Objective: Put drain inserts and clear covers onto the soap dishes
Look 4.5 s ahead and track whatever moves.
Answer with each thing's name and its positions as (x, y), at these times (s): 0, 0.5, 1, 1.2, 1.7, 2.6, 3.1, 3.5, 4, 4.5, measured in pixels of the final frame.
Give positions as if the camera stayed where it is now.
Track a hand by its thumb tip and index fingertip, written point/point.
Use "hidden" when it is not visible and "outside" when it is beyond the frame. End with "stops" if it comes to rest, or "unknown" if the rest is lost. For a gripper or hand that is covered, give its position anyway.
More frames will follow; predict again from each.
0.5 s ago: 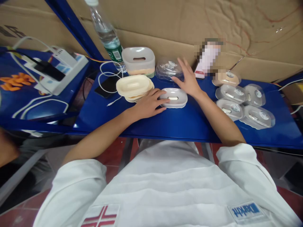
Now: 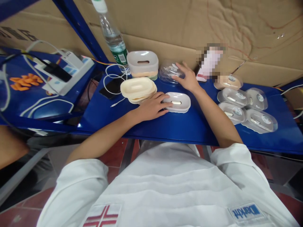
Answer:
grey soap dish with drain insert: (177, 102) (177, 102) (176, 102) (176, 101) (198, 92) (257, 91) stops
clear plastic cover: (171, 70) (182, 80) (177, 100) (177, 99) (200, 89) (258, 88) stops
cream soap dish base: (137, 88) (137, 88) (137, 88) (137, 88) (137, 88) (147, 89) (178, 103) (179, 103) (178, 106) (175, 106)
grey drain insert: (143, 61) (143, 61) (143, 61) (143, 61) (143, 61) (143, 61) (143, 59) (180, 81) (179, 98) (176, 98)
left hand: (168, 110)/(173, 106) (167, 109)/(172, 94) (168, 108)/(171, 94) (167, 109)/(171, 95) (168, 108)/(178, 94) (144, 95)/(147, 93) (175, 111)/(175, 109) (172, 103)/(173, 96) (172, 108)/(177, 100) (171, 108)/(175, 103)
right hand: (171, 77)/(175, 64) (183, 91)/(187, 74) (180, 112)/(178, 98) (180, 112)/(179, 99) (204, 103)/(208, 87) (197, 95)/(196, 79) (152, 68)/(146, 64) (182, 93)/(179, 88) (184, 109)/(178, 105) (184, 108)/(178, 104)

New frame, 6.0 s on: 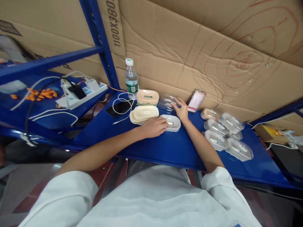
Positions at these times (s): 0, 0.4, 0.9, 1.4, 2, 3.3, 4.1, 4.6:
grey drain insert: (170, 123) (170, 122) (170, 124) (169, 123) (171, 122) (215, 118) (216, 115) (216, 115)
clear plastic cover: (169, 102) (171, 100) (171, 121) (169, 121) (171, 120) (216, 116) (217, 113) (217, 113)
cream soap dish base: (145, 113) (145, 113) (145, 113) (145, 113) (145, 113) (145, 113) (147, 112) (161, 124)
left hand: (166, 129)/(167, 127) (166, 126)/(170, 119) (165, 126)/(168, 120) (161, 125)/(164, 120) (163, 124)/(167, 119) (166, 122)/(170, 119) (158, 121)/(160, 115) (168, 134)/(173, 130)
right hand: (171, 102)/(173, 98) (175, 105)/(177, 99) (174, 127)/(174, 120) (172, 130)/(171, 121) (174, 128)/(176, 119) (215, 123)/(223, 115) (192, 119)/(196, 110) (176, 128)/(175, 119)

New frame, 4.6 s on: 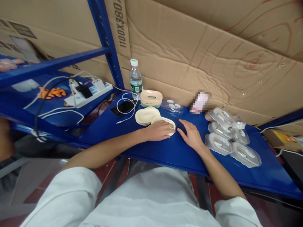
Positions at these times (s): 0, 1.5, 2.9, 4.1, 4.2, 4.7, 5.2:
cream soap dish base: (164, 125) (181, 125) (179, 126) (174, 131) (173, 132) (171, 132) hidden
peach drain insert: (151, 97) (151, 97) (181, 121) (174, 125) (173, 125) (171, 125) (171, 125)
clear plastic cover: (173, 106) (173, 106) (173, 106) (171, 105) (170, 104) (175, 109) (171, 124)
left hand: (170, 135)/(176, 131) (151, 124)/(150, 115) (170, 131)/(173, 128) (169, 132)/(174, 128) (169, 132)/(174, 128) (166, 127)/(172, 117) (165, 129)/(169, 121)
right hand: (179, 129)/(178, 120) (169, 113)/(168, 105) (182, 131)/(181, 125) (171, 109)/(172, 98) (170, 108)/(170, 99) (180, 116)/(180, 108) (174, 132)/(172, 122)

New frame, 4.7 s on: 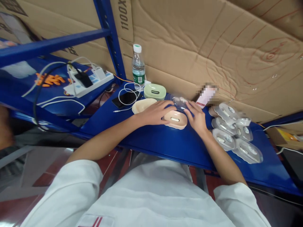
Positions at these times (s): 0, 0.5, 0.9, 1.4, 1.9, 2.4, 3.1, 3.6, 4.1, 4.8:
peach drain insert: (175, 119) (174, 119) (175, 119) (176, 118) (241, 131) (247, 138) stops
clear plastic cover: (180, 103) (175, 118) (176, 117) (177, 116) (242, 128) (248, 136) stops
cream soap dish base: (143, 106) (143, 106) (143, 106) (143, 106) (147, 106) (153, 108) (170, 124) (172, 123) (173, 127) (171, 127)
green drain insert: (155, 91) (155, 91) (155, 91) (155, 91) (155, 91) (155, 91) (156, 92) (161, 89) (173, 120) (172, 119)
left hand: (169, 121)/(176, 111) (168, 123)/(172, 115) (168, 122)/(172, 116) (168, 122)/(173, 114) (163, 111)/(161, 107) (154, 115)/(156, 109) (157, 100)/(159, 94) (161, 98)/(161, 96) (171, 129)/(175, 126) (164, 126)/(167, 122)
right hand: (185, 110)/(184, 102) (177, 126)/(175, 116) (176, 127)/(174, 117) (177, 128)/(179, 113) (234, 141)/(251, 130) (239, 141)/(266, 131) (175, 130)/(171, 122) (184, 124)/(188, 110) (174, 133)/(173, 122) (178, 128)/(172, 120)

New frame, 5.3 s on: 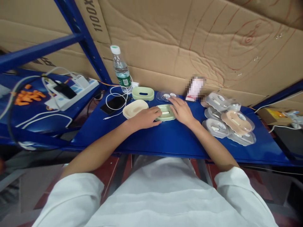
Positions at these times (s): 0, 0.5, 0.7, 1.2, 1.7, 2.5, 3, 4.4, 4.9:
green drain insert: (164, 112) (161, 113) (160, 112) (160, 112) (160, 112) (160, 112) (159, 111) (180, 112) (185, 113)
clear plastic cover: (166, 96) (166, 98) (166, 97) (173, 91) (177, 96) (162, 109) (160, 109) (180, 110) (186, 111)
cream soap dish base: (135, 109) (135, 109) (135, 109) (135, 109) (135, 109) (135, 109) (135, 109) (135, 111) (147, 115)
left hand: (160, 121)/(161, 117) (156, 119)/(154, 115) (157, 115)/(157, 107) (142, 87)/(153, 85) (132, 82)/(146, 83) (146, 105)/(151, 96) (155, 117)/(156, 101) (146, 112)/(146, 108) (143, 101)/(148, 98)
right hand: (170, 108)/(168, 100) (169, 107)/(172, 97) (170, 105)/(171, 97) (181, 99)/(178, 95) (185, 103)/(181, 100) (170, 116)/(170, 108) (168, 118)/(166, 108) (180, 111)/(181, 106) (163, 129)/(155, 122)

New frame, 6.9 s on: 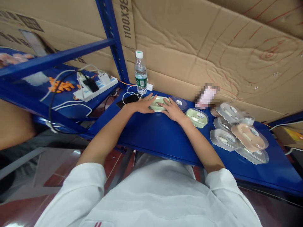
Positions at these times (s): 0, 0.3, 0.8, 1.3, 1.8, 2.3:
green drain insert: (159, 103) (159, 105) (159, 106) (162, 107) (161, 106) (166, 103)
clear plastic cover: (179, 103) (179, 103) (175, 100) (163, 105) (161, 106) (166, 102)
left hand: (155, 113)/(156, 96) (155, 112)/(157, 96) (153, 114)/(158, 97) (157, 114)/(161, 96) (157, 114)/(161, 95) (164, 111)/(164, 94)
right hand: (162, 111)/(158, 103) (165, 105)/(163, 98) (171, 104)/(176, 96) (160, 110)/(159, 100) (160, 111)/(159, 101) (168, 102)/(170, 93)

